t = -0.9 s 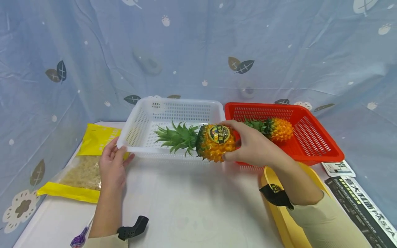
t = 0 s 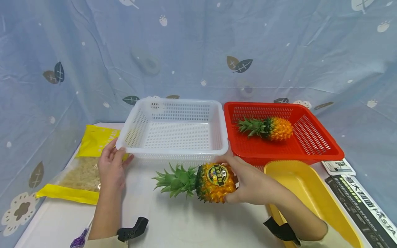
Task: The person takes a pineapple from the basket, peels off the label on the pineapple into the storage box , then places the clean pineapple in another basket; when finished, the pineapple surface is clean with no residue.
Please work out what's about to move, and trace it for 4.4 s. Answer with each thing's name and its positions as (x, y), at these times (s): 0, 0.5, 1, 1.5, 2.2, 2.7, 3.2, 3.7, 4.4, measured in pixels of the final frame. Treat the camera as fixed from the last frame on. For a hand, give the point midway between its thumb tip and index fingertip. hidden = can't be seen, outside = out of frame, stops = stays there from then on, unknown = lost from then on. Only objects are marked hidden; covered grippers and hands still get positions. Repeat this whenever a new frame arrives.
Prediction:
small pineapple with green crown: (205, 183) (205, 192) (205, 194) (206, 194) (206, 193) (208, 193) stops
round black and yellow label: (218, 175) (214, 184) (217, 187) (217, 186) (217, 185) (217, 184) (217, 184) (217, 185) (222, 183)
left hand: (119, 142) (120, 142) (119, 142) (114, 140) (178, 150) (210, 182) (213, 189) stops
right hand: (218, 182) (218, 190) (220, 196) (220, 195) (219, 194) (220, 193) (219, 183) (218, 182) (226, 179)

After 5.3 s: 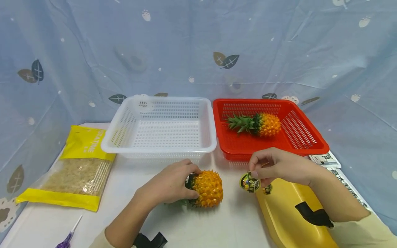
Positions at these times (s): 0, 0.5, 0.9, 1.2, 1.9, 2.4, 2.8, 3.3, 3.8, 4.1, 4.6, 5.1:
round black and yellow label: (250, 182) (273, 177) (282, 181) (282, 186) stops
left hand: (201, 187) (201, 187) (201, 187) (201, 187) (201, 186) (201, 186) (201, 186) (201, 186) (201, 187) (200, 187) (201, 187) (196, 179)
right hand: (255, 176) (278, 172) (285, 177) (284, 182) (281, 180) (271, 178) (252, 176) (228, 173) (208, 186) (207, 188) (208, 188) (214, 183)

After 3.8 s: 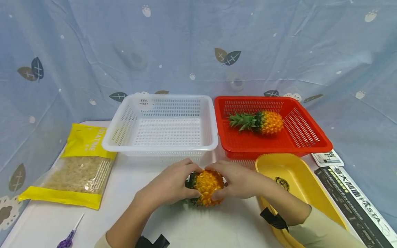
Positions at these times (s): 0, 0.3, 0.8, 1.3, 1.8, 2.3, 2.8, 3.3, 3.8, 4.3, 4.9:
small pineapple with green crown: (202, 187) (200, 188) (201, 188) (204, 183) (219, 171) (246, 148) (261, 132) (273, 125) (276, 131) (271, 137) (270, 138)
left hand: (202, 186) (201, 185) (202, 186) (197, 177) (166, 156) (129, 144) (108, 141) stops
right hand: (209, 184) (208, 187) (209, 186) (215, 182) (233, 169) (261, 146) (275, 130) (286, 124) (290, 130) (283, 135) (282, 137)

